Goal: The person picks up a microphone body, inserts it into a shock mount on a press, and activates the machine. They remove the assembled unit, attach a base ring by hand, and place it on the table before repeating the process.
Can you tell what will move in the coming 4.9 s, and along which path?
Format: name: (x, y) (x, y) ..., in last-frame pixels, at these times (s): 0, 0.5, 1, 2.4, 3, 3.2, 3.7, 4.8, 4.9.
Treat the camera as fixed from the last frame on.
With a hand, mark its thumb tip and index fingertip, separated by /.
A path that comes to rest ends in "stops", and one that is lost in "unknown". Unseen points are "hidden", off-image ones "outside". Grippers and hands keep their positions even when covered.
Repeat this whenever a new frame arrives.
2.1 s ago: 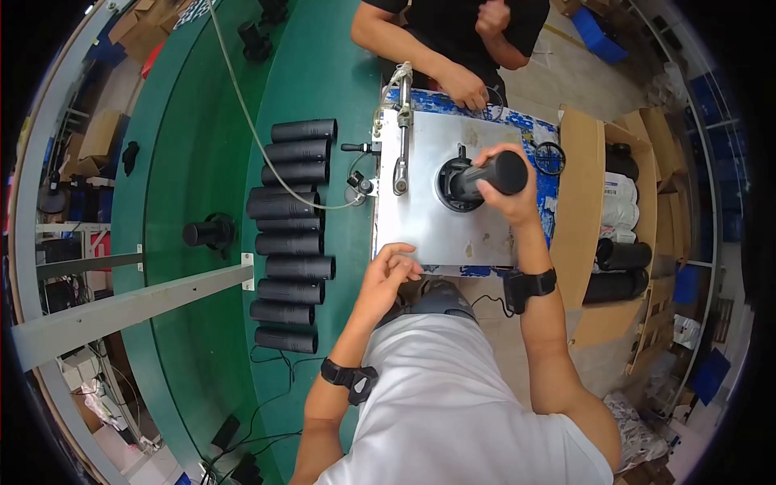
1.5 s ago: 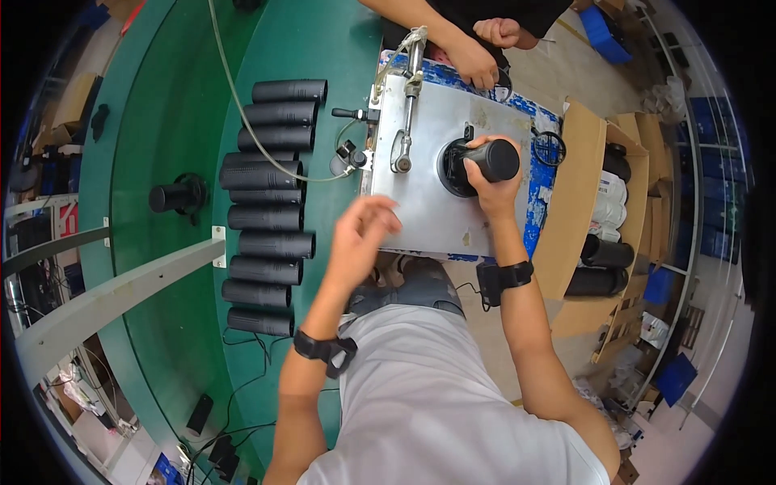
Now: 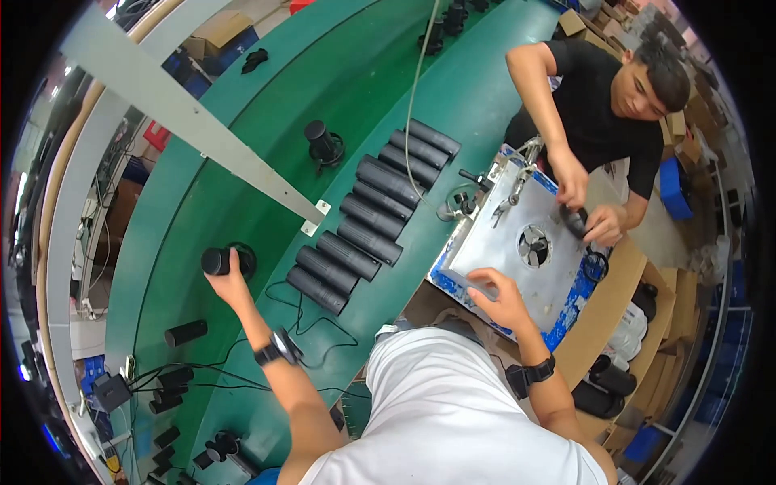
black microphone with shock mount: (224, 261) (255, 218) stops
black cylindrical microphone body: (186, 332) (186, 332) (199, 320) (532, 304) (569, 244) (554, 235) (552, 237) (529, 240) (529, 240)
black ring shock mount: (575, 222) (575, 222) (575, 222) (575, 222) (575, 222) (575, 222) (575, 222) (479, 252) (478, 252)
left hand: (232, 249)/(221, 252) (211, 238)/(192, 242) (198, 317)/(183, 309) (494, 315)/(494, 307) (427, 291)/(433, 291) (406, 285)/(413, 284) (461, 174)/(461, 159) (479, 292)/(454, 205) (478, 292)/(452, 205)
right hand: (471, 295)/(471, 278) (491, 267)/(491, 263) (492, 266)/(492, 263) (581, 307)/(557, 279) (569, 236)/(584, 227) (536, 231)/(556, 222) (543, 227)/(565, 229) (568, 249)/(558, 182) (568, 250)/(556, 182)

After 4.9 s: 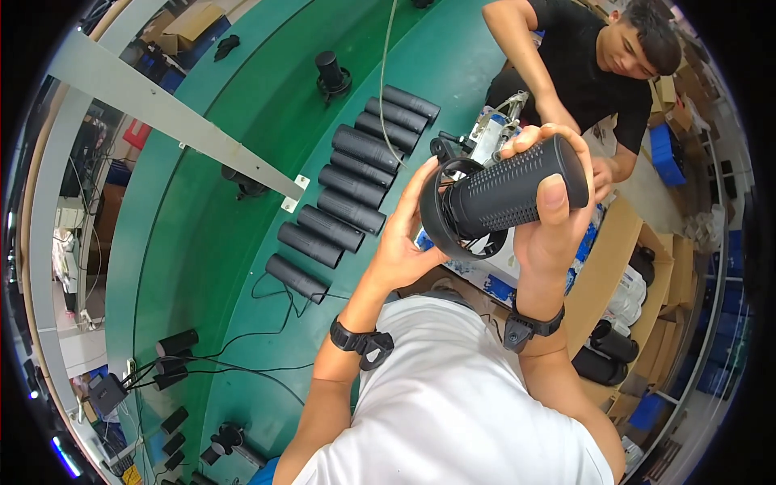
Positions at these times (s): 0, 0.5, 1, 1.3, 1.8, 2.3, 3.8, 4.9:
black cylindrical microphone body: (514, 189) (504, 203) (448, 205) (425, 203) (410, 196) (386, 203) (222, 227) (222, 227)
black cylindrical microphone body: (296, 278) (296, 278) (296, 278) (296, 278) (296, 278) (296, 278) (342, 264) (550, 269)
black ring shock mount: (462, 210) (445, 240) (407, 252) (408, 257) (409, 253) (403, 244) (237, 230) (237, 230)
left hand: (465, 253)/(430, 162) (406, 252)/(436, 194) (411, 249)/(421, 211) (427, 252)/(437, 216) (403, 243)/(436, 264) (359, 242)/(351, 202) (331, 260)/(349, 254) (504, 276)/(516, 235)
right hand: (559, 192)/(540, 125) (553, 252)/(509, 123) (473, 261)/(452, 123) (458, 251)/(437, 127) (446, 225)/(413, 148) (393, 230)/(403, 160) (449, 265)/(439, 235) (579, 308)/(592, 269)

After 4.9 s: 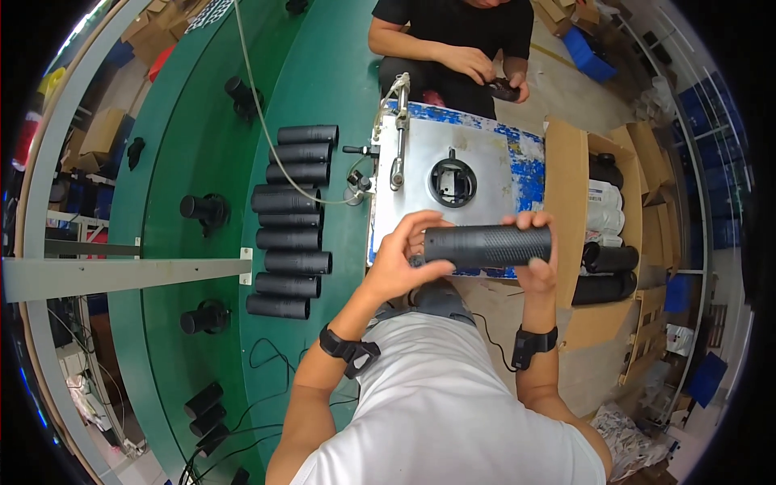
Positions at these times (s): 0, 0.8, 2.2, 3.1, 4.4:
black cylindrical microphone body: (487, 246) (479, 173) (460, 172) (463, 175) (448, 144)
black ring shock mount: (452, 183) (452, 183) (452, 183) (452, 183) (421, 189)
left hand: (449, 269)/(444, 223) (403, 230)/(409, 224) (392, 212)/(400, 201) (354, 138)/(350, 132) (437, 225)/(385, 148)
right hand: (537, 270)/(539, 221) (470, 196)/(477, 162) (450, 174)/(473, 157) (456, 183)/(470, 157) (452, 127)/(445, 96)

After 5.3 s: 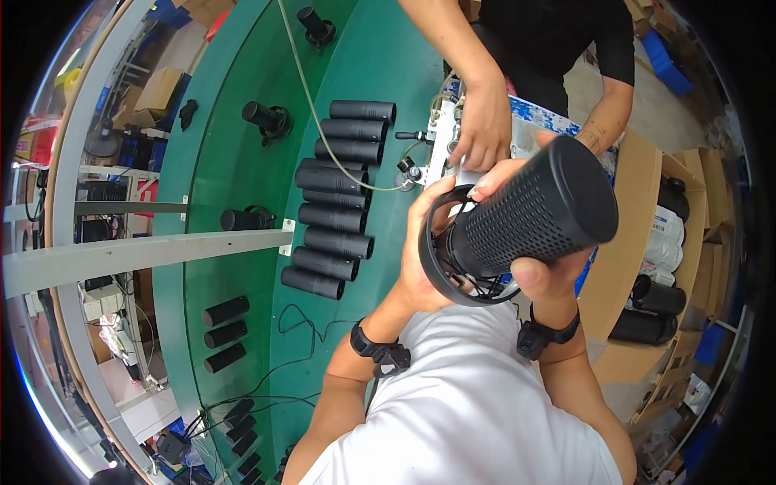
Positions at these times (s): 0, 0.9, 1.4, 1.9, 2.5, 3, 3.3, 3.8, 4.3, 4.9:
black cylindrical microphone body: (529, 210) (520, 204) (503, 194) (429, 206) (269, 136) (279, 105) stops
black cylindrical microphone body: (226, 310) (226, 310) (226, 310) (226, 310) (226, 310) (227, 288) (227, 280) (288, 271) (453, 244) (540, 246)
black ring shock mount: (470, 246) (468, 254) (467, 239) (340, 171) (278, 143) (290, 118) stops
left hand: (484, 287)/(432, 168) (434, 223)/(465, 189) (423, 232)/(460, 195) (429, 232)/(397, 171) (274, 129)/(248, 141) (192, 269)/(181, 275) (225, 269)/(209, 272) (220, 294)/(215, 300) (442, 222)/(427, 180) (498, 256)/(509, 259)
right hand: (508, 269)/(532, 133) (592, 243)/(522, 102) (483, 220)/(502, 105) (411, 246)/(413, 159) (486, 252)/(478, 206) (509, 255)/(501, 223) (478, 259)/(468, 227) (450, 262)/(438, 235) (474, 243)/(437, 235) (609, 257)/(585, 205)

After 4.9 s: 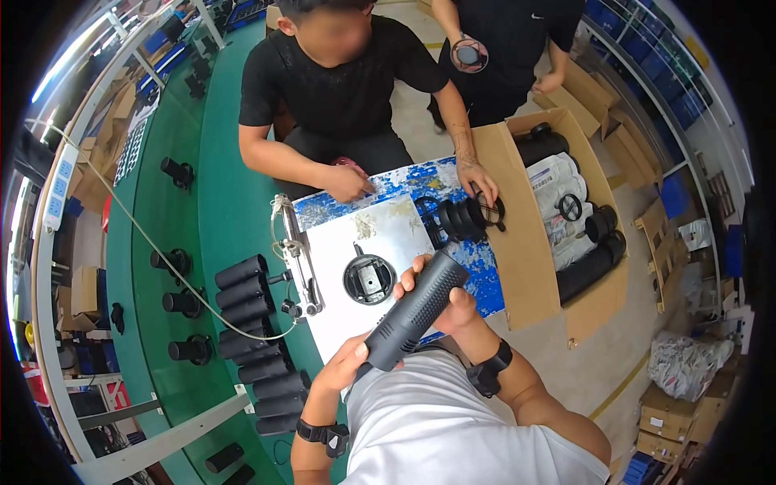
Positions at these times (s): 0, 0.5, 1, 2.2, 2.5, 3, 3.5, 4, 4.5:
black cylindrical microphone body: (415, 312) (405, 321) (413, 338) (408, 340) (407, 338) (408, 338) (404, 335) (403, 326) (423, 312)
left hand: (368, 354)/(394, 339) (388, 367)/(374, 321) (395, 383)/(382, 337) (396, 383)/(382, 337) (395, 381)/(381, 336) (395, 381)/(380, 335) (386, 377)/(366, 331) (381, 363)/(360, 325) (394, 346)/(371, 309)
right hand: (457, 297)/(417, 266) (438, 322)/(406, 283) (440, 337)/(411, 302) (434, 338)/(404, 306) (433, 335)/(403, 303) (435, 334)/(403, 302) (441, 325)/(408, 290) (443, 310)/(408, 277) (457, 318)/(433, 267)

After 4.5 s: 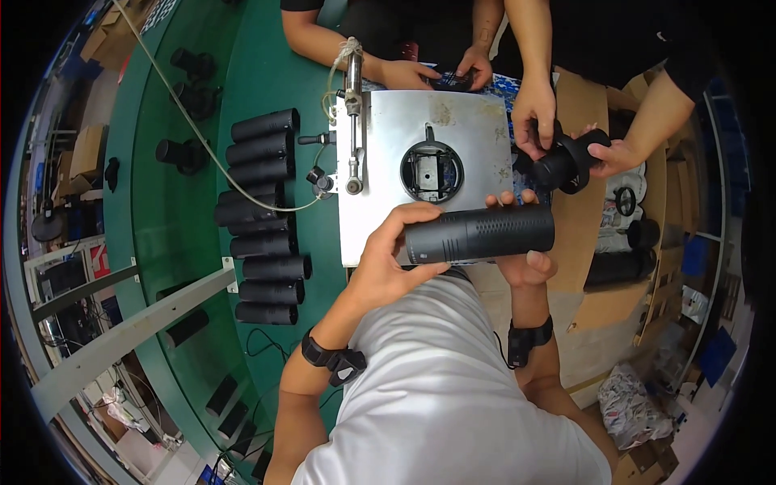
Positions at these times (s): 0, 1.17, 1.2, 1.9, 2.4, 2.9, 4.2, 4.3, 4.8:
black cylindrical microphone body: (478, 234) (472, 240) (474, 240) (487, 243) (497, 244) (453, 161) (446, 175) (443, 172) (470, 184)
black ring shock mount: (432, 172) (432, 172) (432, 172) (432, 172) (432, 172) (432, 172) (432, 172) (429, 174) (423, 191)
left hand: (446, 265)/(435, 210) (438, 282)/(430, 226) (439, 282)/(433, 227) (436, 254)/(449, 235) (437, 253)/(454, 231) (416, 238)/(432, 235) (422, 224)/(424, 211) (421, 222)/(423, 209) (432, 231)/(416, 148)
right hand: (534, 261)/(523, 191) (522, 258)/(506, 196) (525, 257)/(508, 195) (539, 253)/(524, 196) (554, 277)/(551, 204) (447, 173)/(458, 126) (432, 179)/(452, 142) (441, 175)/(466, 134) (519, 185)/(522, 127)

